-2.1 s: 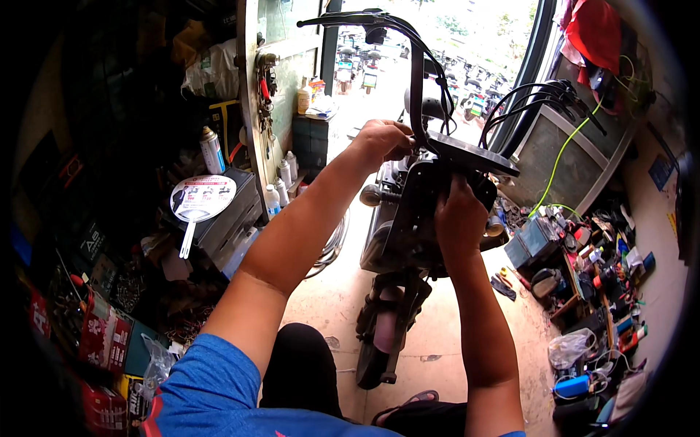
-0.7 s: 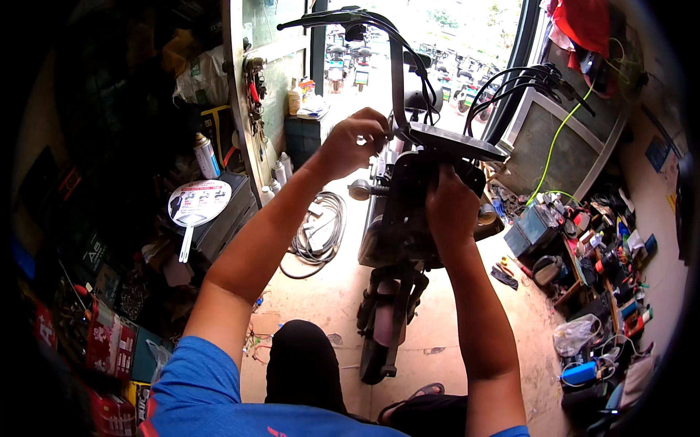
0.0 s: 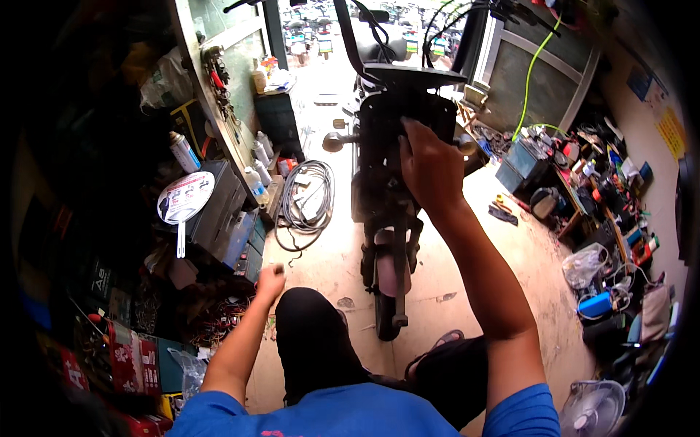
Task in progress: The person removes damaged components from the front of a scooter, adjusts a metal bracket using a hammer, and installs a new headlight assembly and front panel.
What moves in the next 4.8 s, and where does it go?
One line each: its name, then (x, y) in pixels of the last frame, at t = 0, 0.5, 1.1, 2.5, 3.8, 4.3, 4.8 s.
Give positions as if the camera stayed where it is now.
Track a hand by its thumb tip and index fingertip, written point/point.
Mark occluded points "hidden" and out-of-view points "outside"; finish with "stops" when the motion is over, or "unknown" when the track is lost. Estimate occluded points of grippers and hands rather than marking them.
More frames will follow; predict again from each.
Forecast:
left hand: (283, 275)/(283, 269) (263, 308)/(262, 306) (440, 358)/(441, 351) (445, 351)/(447, 351) (395, 322)/(389, 310) (367, 290)/(363, 283) (387, 224)/(407, 232)
right hand: (404, 140)/(406, 122) (486, 306)/(487, 305) (474, 361)/(478, 363) (499, 364)/(497, 367) (391, 333)/(398, 313) (412, 308)/(404, 300) (391, 301)/(407, 287)

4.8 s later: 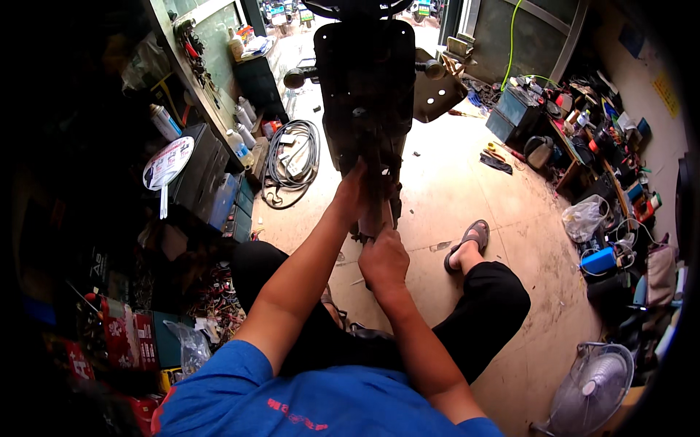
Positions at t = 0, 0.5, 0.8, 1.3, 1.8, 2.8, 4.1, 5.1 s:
black scooter with metal front bracket: (366, 113) (367, 113) (369, 114) (366, 115) (366, 115) (368, 144) (375, 121) (370, 136)
left hand: (362, 159)/(384, 167) (364, 151)/(388, 168) (363, 150)/(390, 163) (330, 171)/(347, 177) (330, 185)/(345, 189) (378, 249)/(386, 249) (372, 231)/(378, 239) (372, 239)/(378, 243)
right hand: (372, 241)/(389, 226) (374, 236)/(387, 226) (373, 231)/(390, 223) (393, 270)/(411, 257) (367, 367)/(376, 357) (410, 305)/(417, 288) (388, 271)/(386, 250) (387, 279)/(380, 264)

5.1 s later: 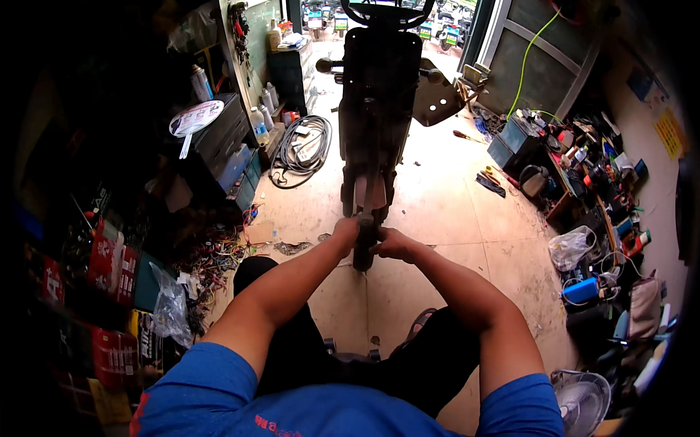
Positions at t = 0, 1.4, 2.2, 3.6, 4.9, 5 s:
black scooter with metal front bracket: (376, 118) (373, 110) (357, 110) (369, 104) (359, 102) (360, 102)
left hand: (363, 216)/(368, 222) (372, 201)/(384, 209) (344, 170)/(349, 170) (188, 318)/(187, 317) (168, 181)/(167, 176) (165, 177)/(164, 173)
right hand: (370, 251)/(366, 239) (389, 196)/(384, 196) (375, 181)/(379, 176) (383, 182)/(383, 172) (383, 190)/(390, 175) (382, 192)/(391, 177)

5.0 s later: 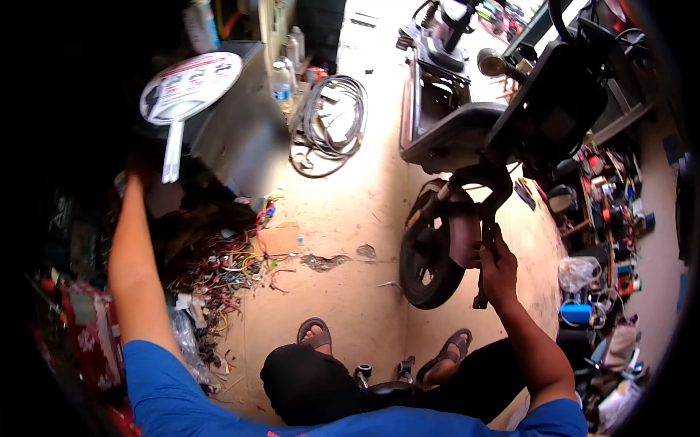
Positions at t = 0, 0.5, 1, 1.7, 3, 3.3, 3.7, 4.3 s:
claw hammer with pale handle: hidden hidden (84, 160) (428, 417) (508, 274) (499, 274) (514, 271) (522, 276)
black scooter with metal front bracket: (503, 131) (510, 137) (517, 145) (587, 207) (544, 168) (549, 167) (546, 161) (543, 161)
left hand: (152, 153)/(150, 147) (147, 148)/(144, 142) (95, 149)/(96, 140) (439, 434)/(465, 422) (479, 259)/(477, 274) (482, 260)/(481, 275) (481, 260)/(477, 272) (478, 260)/(476, 271)
right hand: (487, 252)/(494, 228) (489, 256)/(500, 230) (487, 253)/(499, 227) (493, 365)/(444, 363) (514, 266)/(498, 260) (506, 260)/(492, 256) (523, 262)/(508, 258) (526, 264)/(513, 262)

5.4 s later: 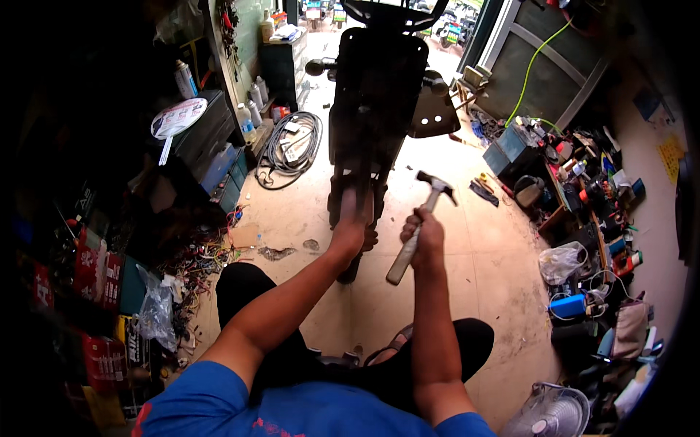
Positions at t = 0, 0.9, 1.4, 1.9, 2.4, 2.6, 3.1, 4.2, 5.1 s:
claw hammer with pale handle: (421, 222) (390, 219) (389, 230) (390, 226) (432, 256) (427, 257) (396, 238) (465, 237) (422, 232)
left hand: (362, 214)/(369, 226) (360, 213)/(364, 227) (359, 209)/(372, 221) (360, 213)/(366, 228) (334, 209)/(353, 223) (336, 219)/(351, 232) (361, 236)/(368, 241) (362, 217)/(372, 230) (356, 213)/(365, 231)
right hand: (418, 207)/(412, 213) (430, 217)/(424, 224) (392, 210)/(380, 212) (440, 216)/(431, 221) (439, 241)/(427, 242) (432, 242)/(418, 242) (399, 219)/(383, 219) (473, 221)/(466, 217) (428, 215)/(421, 216)

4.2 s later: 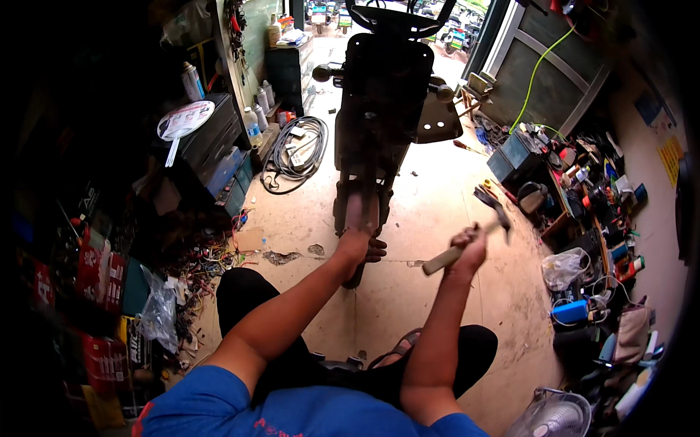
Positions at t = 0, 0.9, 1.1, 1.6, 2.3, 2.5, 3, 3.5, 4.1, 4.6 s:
claw hammer with pale handle: (470, 244) (429, 238) (479, 248) (452, 251) (398, 231) (432, 221) (476, 236) (440, 224) (418, 224) (420, 259)
left hand: (370, 223)/(378, 236) (363, 219)/(372, 236) (363, 219)/(372, 237) (331, 193)/(323, 194) (366, 241)/(370, 251) (365, 243)/(370, 251) (369, 242)/(372, 251) (370, 241)/(372, 249) (373, 240)/(372, 252) (370, 241)/(369, 254)
right hand: (479, 228)/(472, 224) (435, 222)/(428, 222) (484, 231)/(477, 232) (457, 237)/(447, 240) (406, 211)/(401, 216) (435, 206)/(427, 209) (479, 219)/(475, 222) (441, 206)/(436, 211) (420, 204)/(411, 211) (417, 244)/(413, 248)

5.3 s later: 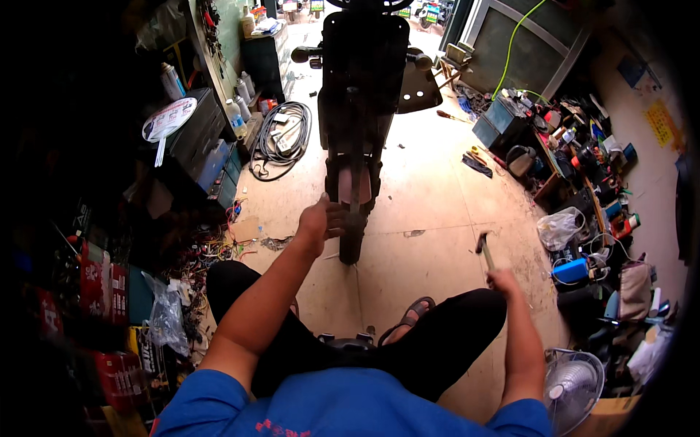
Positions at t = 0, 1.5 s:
left hand: (325, 196)/(341, 208) (371, 206)/(367, 200)
right hand: (487, 274)/(488, 280) (462, 219)/(461, 205)

